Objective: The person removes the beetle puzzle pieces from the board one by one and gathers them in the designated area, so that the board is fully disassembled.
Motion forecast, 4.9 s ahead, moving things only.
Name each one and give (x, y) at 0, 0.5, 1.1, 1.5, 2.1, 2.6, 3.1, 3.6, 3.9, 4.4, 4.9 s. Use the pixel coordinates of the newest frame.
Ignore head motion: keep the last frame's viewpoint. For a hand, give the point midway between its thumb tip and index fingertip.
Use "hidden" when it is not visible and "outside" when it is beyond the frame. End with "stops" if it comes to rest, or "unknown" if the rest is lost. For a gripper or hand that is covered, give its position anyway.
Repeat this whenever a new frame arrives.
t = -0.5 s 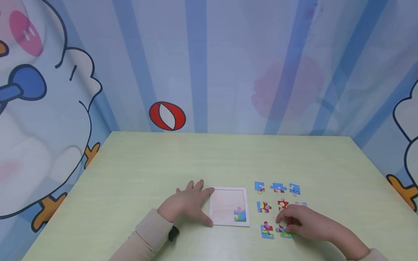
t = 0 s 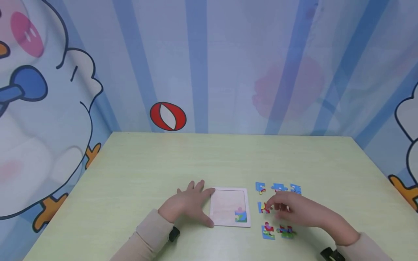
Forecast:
blue, green and pink puzzle corner piece: (240, 215) (240, 215) (240, 215) (240, 215) (240, 216) (240, 215) (241, 215) (256, 216) (273, 218) (294, 225) (302, 234)
right hand: (264, 205) (248, 200) (236, 203) (234, 208) (235, 211) (235, 211) (236, 207) (250, 208) (265, 209) (283, 214) (291, 222)

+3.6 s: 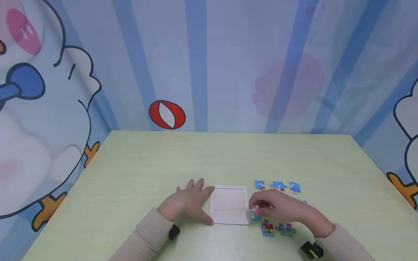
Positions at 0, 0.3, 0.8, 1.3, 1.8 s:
blue, green and pink puzzle corner piece: (255, 214) (272, 215) (293, 223) (301, 231) hidden
right hand: (249, 206) (264, 207) (282, 212) (290, 219) unknown

